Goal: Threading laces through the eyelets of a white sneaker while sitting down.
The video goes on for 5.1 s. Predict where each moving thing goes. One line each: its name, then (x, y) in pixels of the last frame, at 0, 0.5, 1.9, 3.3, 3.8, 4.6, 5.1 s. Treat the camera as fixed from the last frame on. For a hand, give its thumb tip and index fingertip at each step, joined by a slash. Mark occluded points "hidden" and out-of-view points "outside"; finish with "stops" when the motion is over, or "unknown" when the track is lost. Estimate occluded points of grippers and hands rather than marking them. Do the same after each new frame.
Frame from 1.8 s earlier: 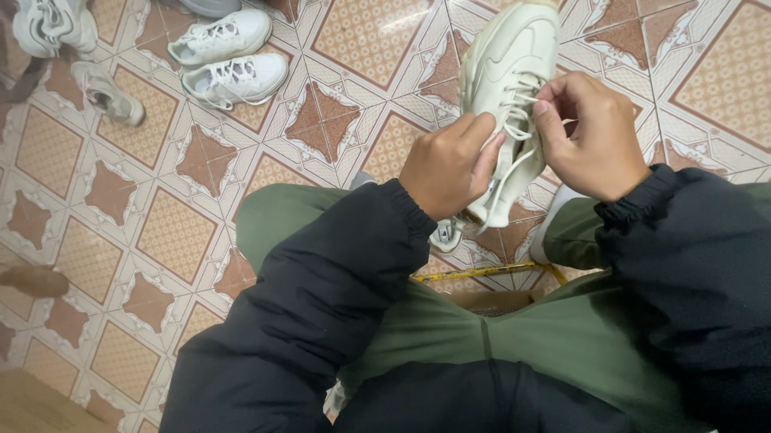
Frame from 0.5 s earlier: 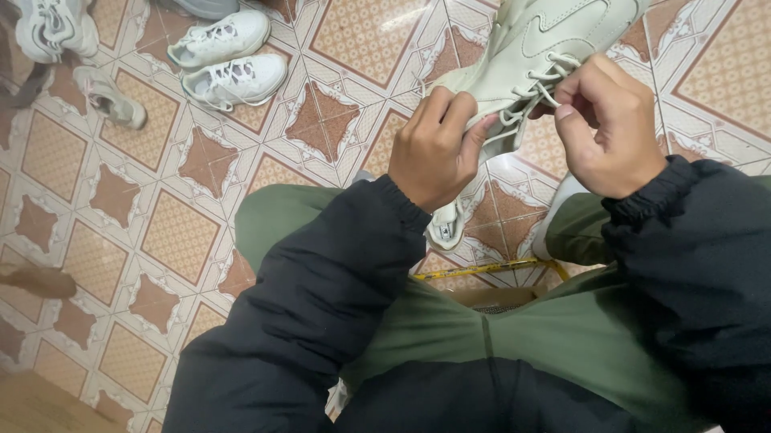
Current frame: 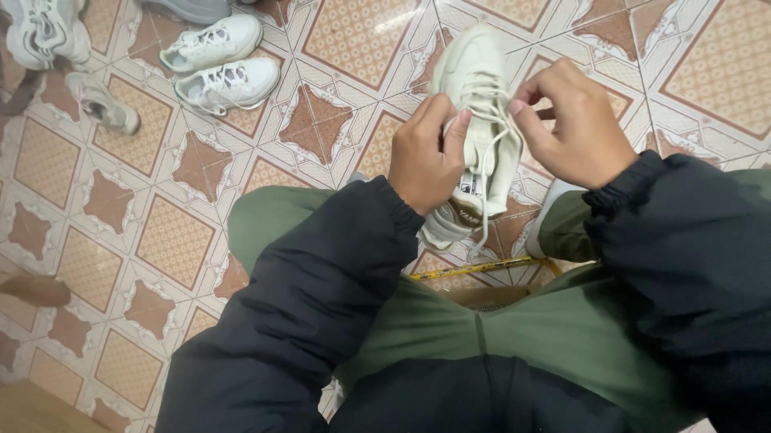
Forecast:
off-white chunky sneaker: (477, 126) (474, 101) (497, 79) (504, 98) (456, 86) (462, 85) (449, 93)
off-white shoelace: (490, 111) (485, 94) (500, 104) (493, 117) (474, 96) (465, 75) (446, 65)
left hand: (463, 113)/(449, 134) (460, 111)/(450, 131) (473, 147)/(468, 149) (464, 134)/(455, 152) (446, 113)/(439, 134) (431, 96)/(426, 124) (424, 95)/(420, 125)
right hand: (516, 101)/(524, 108) (500, 119)/(510, 118) (491, 131)/(504, 119) (490, 171)/(490, 173) (491, 140)/(512, 142) (471, 188)/(492, 186) (524, 106)/(529, 92)

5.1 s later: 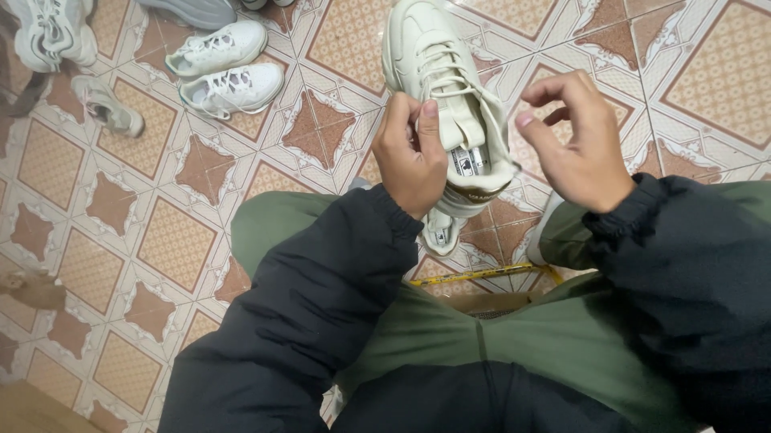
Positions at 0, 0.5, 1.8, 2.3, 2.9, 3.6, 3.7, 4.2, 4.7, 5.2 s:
off-white chunky sneaker: (451, 102) (461, 110) (472, 130) (474, 112) (486, 123) (463, 126) (461, 125) (467, 135) stops
off-white shoelace: (448, 75) (467, 92) (475, 104) (448, 95) (488, 86) (467, 96) (465, 95) (478, 117) (495, 130) (498, 134)
left hand: (426, 104)/(422, 133) (443, 110)/(435, 140) (458, 120)/(430, 163) (362, 59)/(370, 87) (466, 134)/(441, 118) (434, 125)/(430, 136) (432, 124)/(427, 132) (435, 139)/(433, 134) (437, 145)/(434, 142) (432, 145)/(433, 144)
right hand: (524, 115)/(529, 102) (497, 133)/(507, 128) (501, 118)/(522, 123) (503, 111)/(513, 125) (526, 102)/(524, 123) (497, 152)/(482, 121) (495, 159)/(483, 140) (491, 162)/(493, 165) (632, 67)/(608, 93) (609, 42)/(590, 52)

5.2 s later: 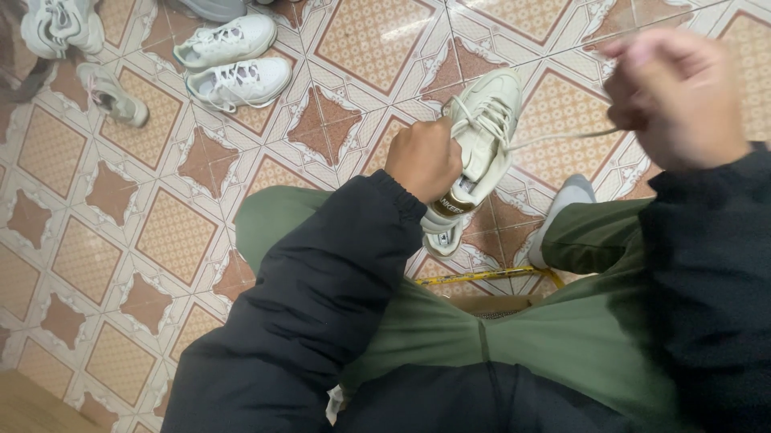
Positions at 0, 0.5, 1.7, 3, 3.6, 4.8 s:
off-white shoelace: (512, 135) (490, 120) (490, 112) (490, 122) stops
left hand: (443, 144)/(443, 144) (447, 142)/(441, 142) (452, 134)/(446, 138) (462, 145)/(456, 155) (464, 144)/(460, 154) (470, 150)/(466, 160)
right hand: (629, 47)/(609, 57) (501, 136)/(512, 134) (504, 133)/(509, 129) (487, 150)/(493, 152) (491, 144)/(496, 149) (490, 145)/(499, 150)

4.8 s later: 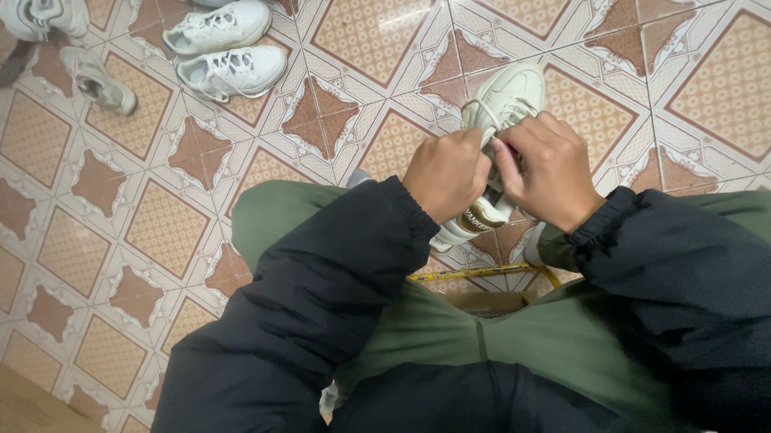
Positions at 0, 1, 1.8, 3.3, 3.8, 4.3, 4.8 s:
off-white chunky sneaker: (494, 135) (514, 99) (528, 93) (513, 113) (509, 116) (510, 141) (515, 159)
off-white shoelace: (500, 118) (521, 103) (535, 106) (515, 110) (515, 119) (513, 149) (519, 154)
left hand: (477, 147)/(471, 158) (479, 134)/(494, 124) (490, 138)/(503, 141) (484, 136)/(492, 134) (484, 144)/(495, 137) (487, 155)/(496, 154) (492, 165)/(499, 169)
right hand: (497, 142)/(506, 148) (503, 134)/(511, 142) (513, 137)/(524, 148) (509, 129)/(515, 130) (514, 130)/(519, 117) (509, 136)/(512, 135) (514, 135)/(518, 133)

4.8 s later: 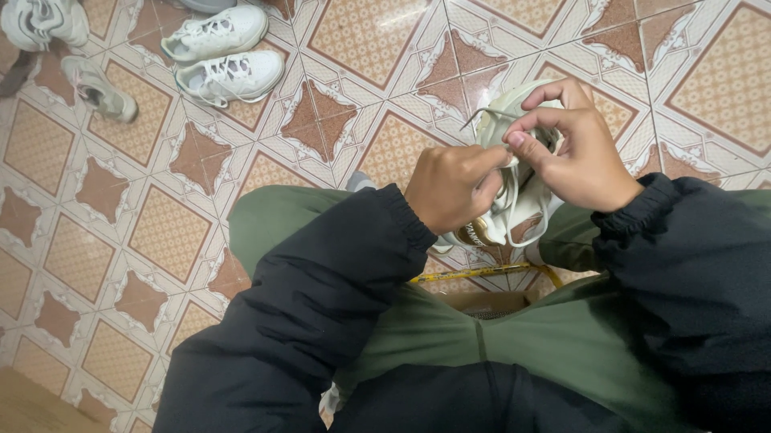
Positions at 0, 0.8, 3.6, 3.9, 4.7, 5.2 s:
off-white chunky sneaker: (508, 162) (519, 193) (647, 220) (569, 204) (487, 177) (483, 173)
off-white shoelace: (513, 156) (534, 163) (665, 202) (589, 182) (502, 162) (500, 161)
left hand: (486, 168)/(492, 172) (496, 196)/(502, 197) (615, 226)/(667, 219) (549, 183)/(566, 177) (462, 171)/(481, 162) (456, 168)/(476, 159)
right hand: (508, 138)/(512, 136) (541, 102)/(545, 106) (713, 183)/(725, 147) (616, 168)/(609, 166) (512, 182)/(505, 156) (502, 173)/(498, 174)

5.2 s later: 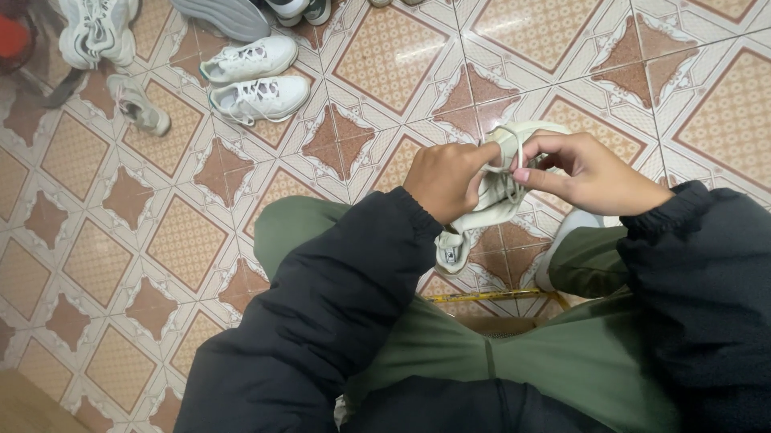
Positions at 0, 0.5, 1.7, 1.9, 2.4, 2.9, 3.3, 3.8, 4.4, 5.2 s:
off-white chunky sneaker: (498, 180) (506, 165) (502, 156) (507, 160) (515, 162) (508, 177) (511, 173) (501, 179) stops
off-white shoelace: (513, 168) (531, 147) (516, 128) (519, 129) (518, 143) (505, 144) (480, 152) (469, 163) (503, 153) (502, 154)
left hand: (472, 176)/(491, 167) (470, 169)/(487, 155) (479, 152)/(481, 138) (484, 155)/(485, 138) (498, 172)/(504, 148) (484, 125)/(488, 154) (379, 69)/(382, 97) (403, 68)/(431, 79) (499, 148)/(478, 172) (498, 171)/(488, 180)
right hand: (515, 179)/(512, 181) (652, 71)/(633, 107) (535, 158)/(552, 148) (545, 164)/(552, 150) (540, 167)/(542, 154) (538, 171)/(526, 150) (538, 171)/(527, 151) (524, 174)/(514, 156) (522, 169)/(515, 151) (524, 168)/(517, 151)

